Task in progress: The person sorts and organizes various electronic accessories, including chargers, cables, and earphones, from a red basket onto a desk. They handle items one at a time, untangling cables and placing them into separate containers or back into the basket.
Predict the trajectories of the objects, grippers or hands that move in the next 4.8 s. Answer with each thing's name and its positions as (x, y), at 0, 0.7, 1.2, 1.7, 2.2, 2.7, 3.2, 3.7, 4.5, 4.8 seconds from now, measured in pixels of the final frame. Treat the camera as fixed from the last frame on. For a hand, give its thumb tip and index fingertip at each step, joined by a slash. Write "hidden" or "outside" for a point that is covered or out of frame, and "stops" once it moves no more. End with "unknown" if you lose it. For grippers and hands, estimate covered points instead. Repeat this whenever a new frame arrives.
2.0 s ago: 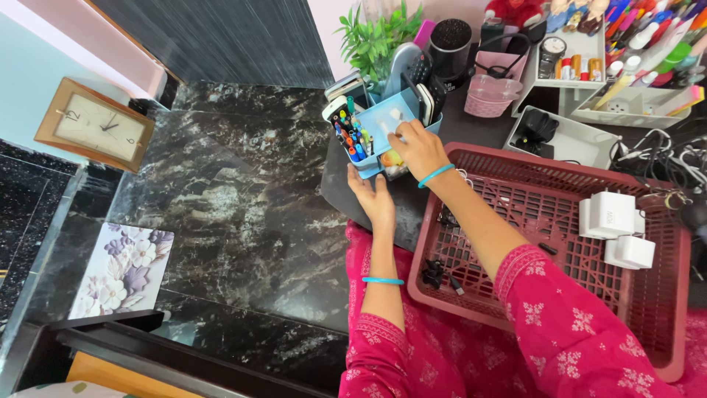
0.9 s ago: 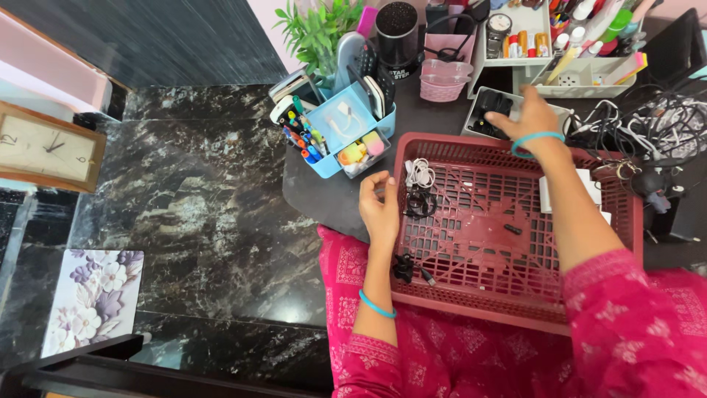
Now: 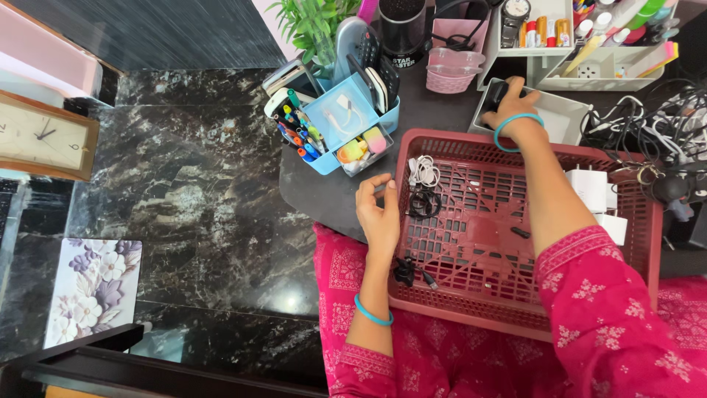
small black charger with wrapped cord: (490, 111) (519, 133) (521, 243) (538, 239) (547, 244) (532, 266) (538, 300) (526, 279) (546, 259) (550, 253)
larger black charger with wrapped cord: (497, 93) (522, 108) (543, 202) (580, 215) (595, 231) (584, 252) (577, 266) (578, 264) (594, 267) (600, 273)
left hand: (391, 184)/(386, 178) (390, 185)/(386, 180) (478, 248)/(493, 236) (493, 259)/(505, 237) (532, 276)/(524, 266) (517, 274)/(520, 243) (511, 293)/(526, 265) (531, 298)/(519, 259) (543, 270)/(531, 246) (546, 265)/(532, 244)
right hand: (483, 119)/(514, 80) (509, 142)/(549, 83) (532, 230)/(547, 173) (559, 218)/(580, 199) (601, 235)/(568, 216) (576, 261)/(571, 234) (553, 279)/(568, 252) (543, 263)/(589, 250) (559, 282)/(634, 279) (611, 301)/(644, 276)

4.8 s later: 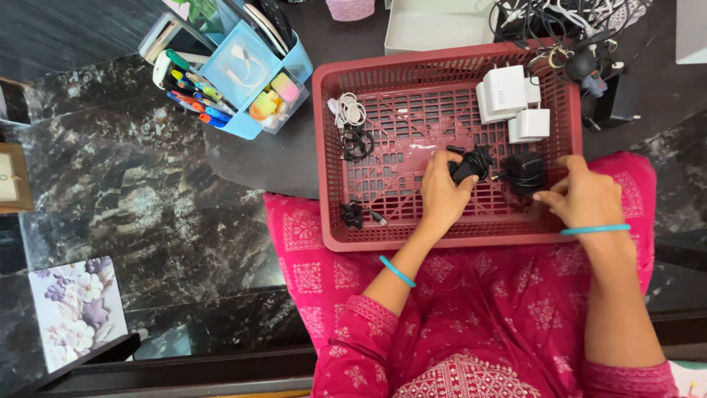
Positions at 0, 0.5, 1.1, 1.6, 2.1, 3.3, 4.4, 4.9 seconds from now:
small black charger with wrapped cord: (471, 165) (503, 162) (511, 161) (510, 170) (501, 166) stops
larger black charger with wrapped cord: (524, 174) (535, 176) (540, 176) (543, 180) (533, 178) stops
black power adapter with long cable: (614, 103) (614, 103) (614, 103) (614, 103) (614, 103) (614, 103) (614, 103) (657, 147)
tiny black connector: (455, 148) (455, 148) (455, 148) (455, 148) hidden (297, 103) hidden hidden
left hand: (472, 177)/(456, 161) (503, 177)/(487, 172) (511, 174)/(494, 169) (491, 189)/(492, 171) (460, 164)/(465, 150) (272, 143)/(269, 140) (498, 188)/(496, 178) (576, 187)/(565, 155)
right hand: (535, 197)/(560, 165) (555, 183)/(562, 165) (546, 195)/(539, 162) (561, 194)/(550, 156) (581, 170)/(569, 156) (282, 108)/(275, 103) (602, 106)/(652, 82) (684, 164)/(694, 141)

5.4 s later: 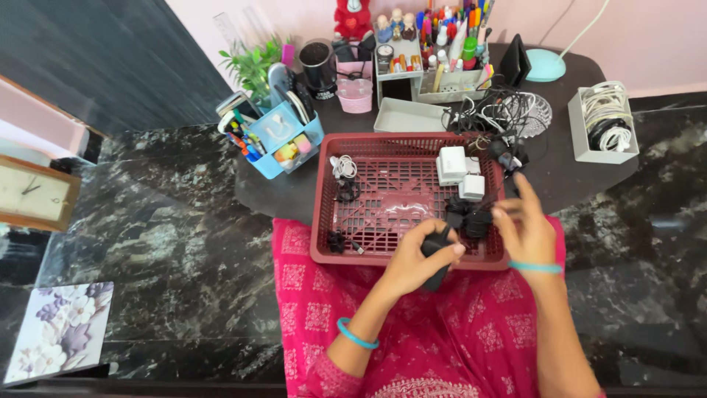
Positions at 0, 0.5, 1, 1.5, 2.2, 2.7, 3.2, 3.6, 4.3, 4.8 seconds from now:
black power adapter with long cable: (437, 258) (301, 324) (431, 249) (382, 279) (337, 256) (383, 193) (397, 155) (422, 123) (412, 102) (443, 148)
tangled bunch of cables and earphones: (488, 115) (488, 115) (488, 115) (478, 127) (481, 124) (481, 113) (479, 105) (464, 112) (464, 102) (474, 105)
left hand: (460, 249)/(453, 243) (264, 289)/(282, 277) (445, 206)/(434, 186) (393, 233)/(403, 239) (326, 215)/(336, 213) (381, 161)/(389, 165) (405, 123)/(397, 116) (444, 82)/(439, 83) (418, 63)/(415, 72) (485, 132)/(477, 135)
right hand: (501, 216)/(515, 187) (501, 158)/(496, 152) (449, 212)/(439, 193) (479, 157)/(478, 153) (489, 116)/(488, 112) (510, 64)/(506, 68) (499, 37)/(491, 35) (456, 90)/(460, 79) (491, 101)/(489, 89) (500, 113)/(503, 88)

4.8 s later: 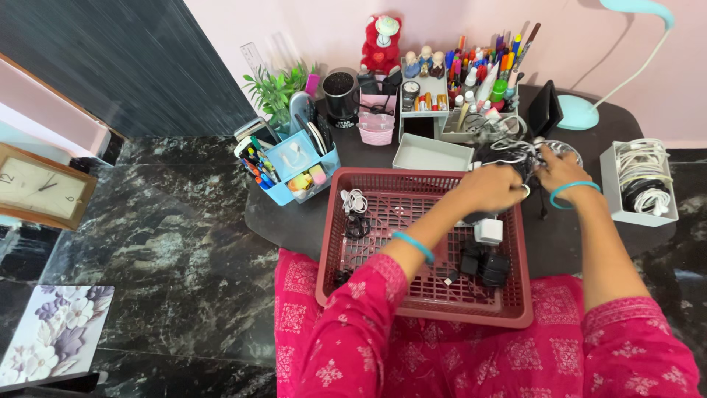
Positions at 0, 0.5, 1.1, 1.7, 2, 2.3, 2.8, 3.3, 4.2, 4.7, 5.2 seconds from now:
black power adapter with long cable: (475, 216) (460, 225) (442, 236) (408, 257) (395, 266) (390, 255) stops
tangled bunch of cables and earphones: (508, 155) (499, 163) (520, 163) (539, 170) (555, 170) (545, 192) (532, 193) (550, 195) (555, 205) (554, 185) (552, 188)
left hand: (522, 197)/(512, 196) (509, 217)/(498, 218) (464, 195)/(453, 200) (421, 235)/(409, 237) (395, 226)/(387, 223) (524, 185)/(519, 165) (547, 123)/(544, 132) (548, 115)/(554, 117) (564, 143)/(562, 153) (548, 114)/(550, 127) (575, 97)/(585, 109)
right hand: (538, 171)/(544, 144) (530, 175)/(520, 160) (566, 101)/(564, 107) (573, 79)/(576, 79) (677, 18)/(691, 49) (556, 61)/(550, 66) (527, 189)/(527, 153) (571, 164)/(574, 167) (581, 181)/(584, 183) (533, 202)/(546, 199) (555, 203)/(566, 194)

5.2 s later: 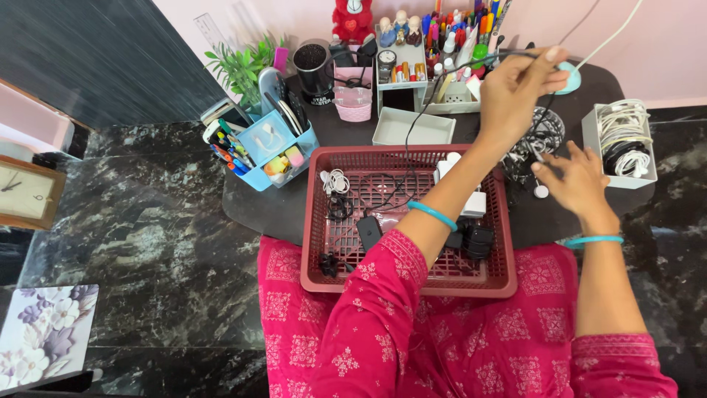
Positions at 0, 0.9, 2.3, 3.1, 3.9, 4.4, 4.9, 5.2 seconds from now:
black power adapter with long cable: (370, 233) (370, 233) (370, 233) (370, 233) (372, 248) (319, 320) outside outside
tangled bunch of cables and earphones: (528, 153) (532, 154) (526, 166) (530, 173) (534, 202) stops
left hand: (548, 54)/(559, 66) (545, 148)/(519, 112) (536, 178)/(543, 175) (513, 187)/(537, 182) (389, 258)/(366, 221) (306, 284)/(344, 264) (308, 331)/(344, 317) outside/(380, 369)
right hand: (533, 168)/(545, 158) (545, 124)/(545, 108) (551, 129)/(554, 137) (624, 109)/(612, 108) (486, 338)/(469, 320) (515, 301)/(504, 272) (436, 314)/(423, 295) (419, 305)/(403, 273)

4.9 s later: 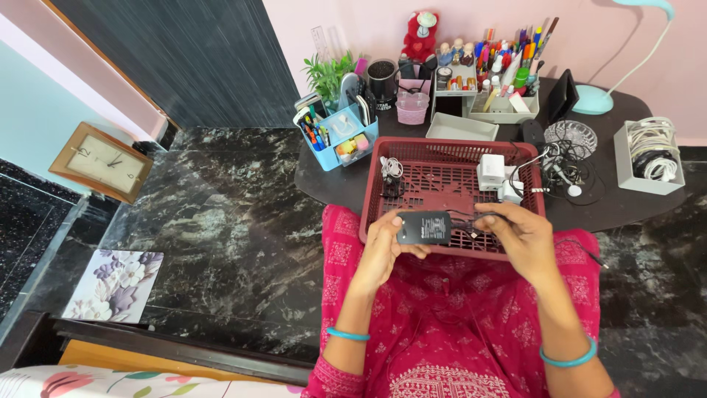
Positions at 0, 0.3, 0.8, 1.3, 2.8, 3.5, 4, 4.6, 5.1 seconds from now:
black power adapter with long cable: (423, 228) (461, 250) (446, 231) (453, 260) (461, 251) (497, 273) (536, 257) (475, 306) (517, 266)
left hand: (397, 216)/(420, 215) (432, 254)/(450, 240) (433, 254)/(429, 220) (474, 278)/(454, 235) (456, 268)/(455, 220) (474, 270)/(471, 263) (480, 292)/(494, 280) (463, 264)/(465, 264) (472, 334)/(470, 322)
right hand: (489, 218)/(480, 204) (475, 217)/(465, 192) (471, 262)/(469, 251) (469, 275)/(468, 263) (469, 274)/(468, 221) (501, 299)/(498, 253) (527, 283)/(554, 246) (479, 336)/(488, 287) (507, 289)/(538, 259)

